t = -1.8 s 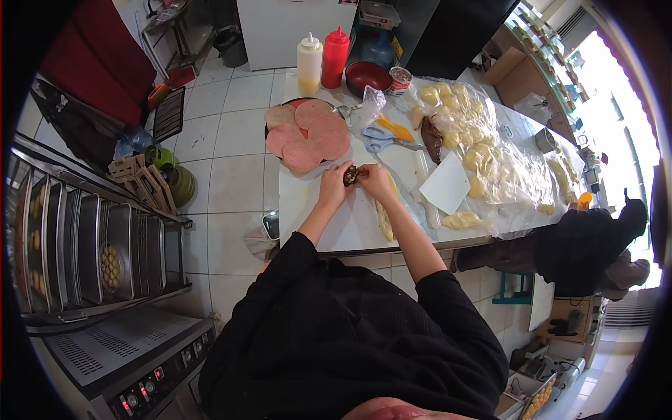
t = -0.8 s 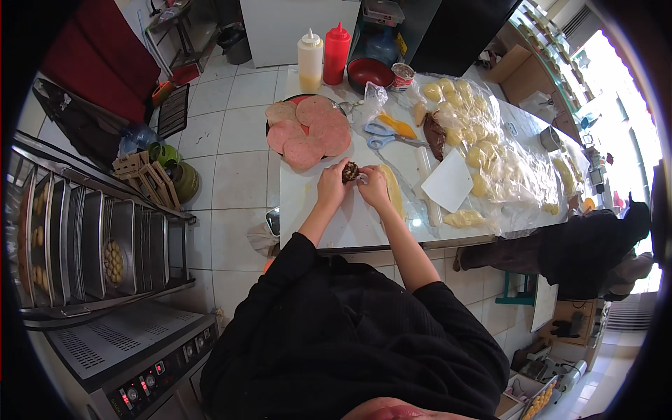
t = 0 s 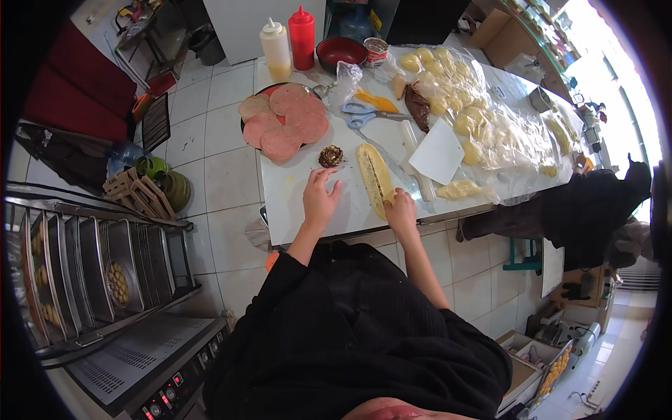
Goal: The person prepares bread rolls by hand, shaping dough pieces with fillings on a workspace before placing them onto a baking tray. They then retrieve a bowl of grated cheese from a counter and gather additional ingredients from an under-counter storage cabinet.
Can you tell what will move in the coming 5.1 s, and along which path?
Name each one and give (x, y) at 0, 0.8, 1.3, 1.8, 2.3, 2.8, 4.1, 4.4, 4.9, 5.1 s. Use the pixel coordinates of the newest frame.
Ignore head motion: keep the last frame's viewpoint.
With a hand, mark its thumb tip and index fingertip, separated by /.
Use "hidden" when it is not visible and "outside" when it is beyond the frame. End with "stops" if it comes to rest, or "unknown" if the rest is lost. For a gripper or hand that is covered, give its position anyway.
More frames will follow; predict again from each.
pale twisted dough with chocolate filling: (376, 181) (395, 178) (404, 187) (409, 192) (417, 180) (379, 188) (387, 186) (383, 187) (388, 180) (385, 182)
left hand: (337, 183)/(336, 171) (390, 188)/(391, 190) (381, 158)/(380, 151) (367, 151)/(366, 144) (359, 198)/(360, 187) (383, 220)/(383, 204) (370, 224)/(367, 213) (351, 204)/(343, 194) (332, 186)/(329, 179) (341, 205)/(340, 198)
right hand: (389, 202)/(396, 192) (397, 190)/(390, 187) (375, 211)/(382, 201) (388, 203)/(392, 201) (410, 173)/(412, 171) (347, 205)/(357, 195) (360, 203)/(365, 195) (370, 208)/(379, 199) (388, 205)/(390, 203) (385, 197)/(385, 195)

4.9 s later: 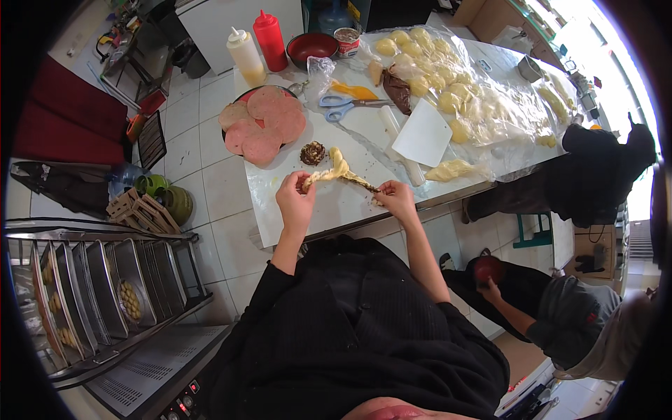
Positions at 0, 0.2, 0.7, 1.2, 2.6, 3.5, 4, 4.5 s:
pale twisted dough with chocolate filling: (340, 171) (340, 174) (341, 177) (342, 180) (347, 175) (350, 167) stops
left hand: (314, 183)/(310, 177) (327, 201)/(326, 194) (334, 203)/(330, 200) (342, 201)/(337, 190) (354, 190)/(341, 162) (354, 174)/(342, 153) (348, 166)/(344, 149) (351, 165)/(344, 150)
right hand: (376, 195)/(379, 192) (371, 188)/(371, 186) (346, 201)/(340, 196) (356, 210)/(359, 203) (369, 187)/(367, 184) (373, 176)/(372, 169) (363, 179)/(363, 166) (376, 169)/(376, 157)

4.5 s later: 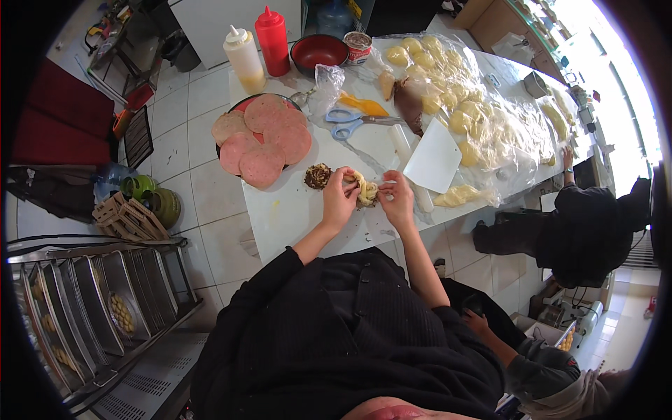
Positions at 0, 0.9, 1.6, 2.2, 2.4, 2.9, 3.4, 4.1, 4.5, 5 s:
pale twisted dough with chocolate filling: (363, 189) (366, 193) (368, 182) (373, 177) stops
left hand: (360, 187)/(353, 171) (365, 207)/(362, 187) (369, 193)/(373, 171) (368, 189)/(375, 163) (367, 186)/(371, 157) (347, 191)/(346, 164) (309, 195)/(306, 177) (301, 197)/(301, 182) (295, 196)/(295, 184) (369, 190)/(371, 163)
right hand: (385, 192)/(385, 179) (385, 192)/(377, 170) (378, 178)/(377, 166) (382, 184)/(389, 165) (381, 180)/(389, 164) (389, 210)/(403, 189) (345, 205)/(345, 185) (368, 217)/(365, 200) (370, 202)/(367, 197) (385, 169)/(382, 162)

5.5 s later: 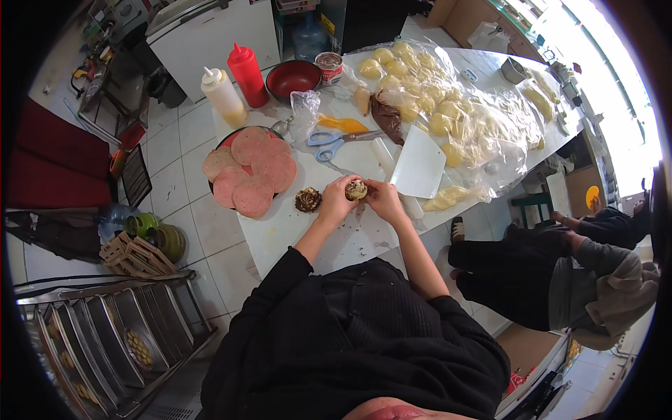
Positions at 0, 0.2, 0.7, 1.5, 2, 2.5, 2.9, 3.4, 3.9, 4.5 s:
pale twisted dough with chocolate filling: (356, 190) (352, 189) (358, 189) (361, 196) (364, 197) (356, 191) (341, 184) (354, 191) (361, 187) (350, 180)
left hand: (358, 199)/(359, 179) (356, 199)/(357, 177) (360, 201)/(363, 172) (366, 206)/(369, 183) (362, 209)/(366, 180) (339, 205)/(341, 177) (310, 232)/(306, 207) (264, 259)/(254, 240) (254, 299)/(244, 293) (344, 260)/(338, 261)
right hand: (369, 196)/(363, 181) (365, 196)/(362, 184) (370, 193)/(368, 186) (375, 198)/(374, 187) (377, 200)/(374, 187) (366, 203)/(363, 182) (354, 207)/(356, 194) (350, 205)/(354, 186) (359, 207)/(357, 184) (358, 200)/(349, 187)

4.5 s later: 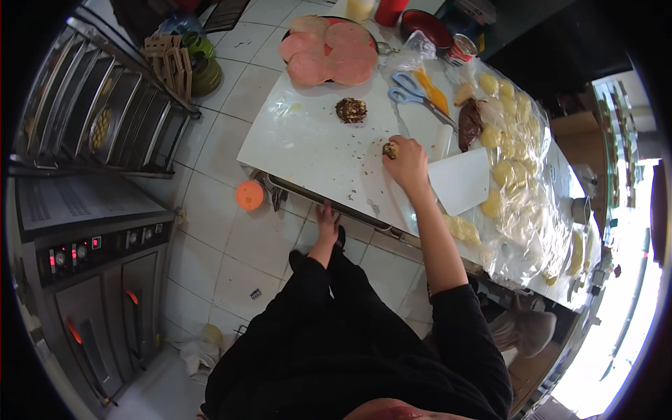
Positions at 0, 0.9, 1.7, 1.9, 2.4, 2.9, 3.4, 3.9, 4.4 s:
dark chocolate-covered dough roll: (351, 110) (351, 110) (351, 110) (351, 110) (351, 110) (356, 113) (368, 105) (394, 96) (404, 146)
pale twisted dough with chocolate filling: (391, 150) (419, 161) (271, 245) (286, 192) stops
metal baking tray: hidden (318, 224) (315, 231) (312, 230) (317, 221) (324, 219) (329, 204) (332, 197) (337, 193)
left hand: (324, 203)/(318, 201) (302, 272)/(302, 265) (306, 282)/(304, 275) (306, 282)/(303, 278) (312, 265)/(311, 267) (320, 246)/(319, 245) (328, 226)/(328, 228) (345, 223)/(343, 220) (346, 222)/(335, 211)
right hand: (390, 156)/(393, 139) (388, 188)/(393, 170) (263, 263)/(252, 241) (263, 269)/(254, 246) (311, 173)/(307, 163) (360, 124)/(339, 101) (362, 114)/(352, 99) (378, 114)/(368, 94) (372, 182)/(359, 156)

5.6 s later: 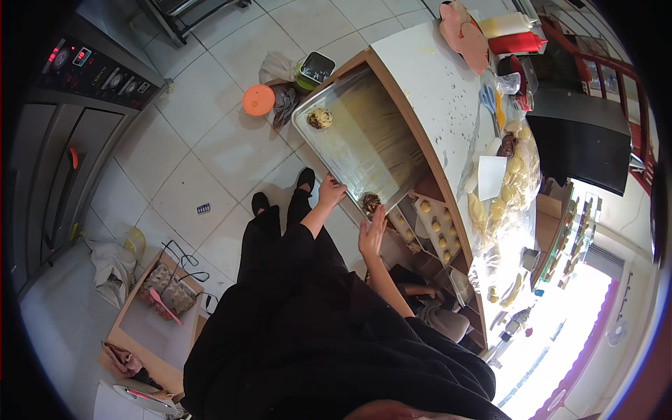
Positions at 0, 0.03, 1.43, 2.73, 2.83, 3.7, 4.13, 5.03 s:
metal baking tray: (360, 142) (361, 142) (355, 145) hidden hidden (403, 113) stops
white plastic dough scraper: (490, 176) (490, 176) (490, 176) (480, 183) (475, 179) (472, 114) (470, 102) (463, 103)
left hand: (347, 187)/(342, 173) (347, 187)/(342, 173) (358, 174)/(353, 165) (410, 66)/(419, 61) (405, 61)/(414, 56) (374, 29)/(384, 21) (328, 27)/(336, 16) (332, 31)/(342, 21)
right hand: (366, 219)/(384, 204) (363, 218)/(381, 205) (394, 197)/(394, 198) (483, 194)/(486, 195) (477, 190)/(480, 192) (483, 118)/(486, 114) (480, 101)/(483, 93) (473, 102)/(469, 85)

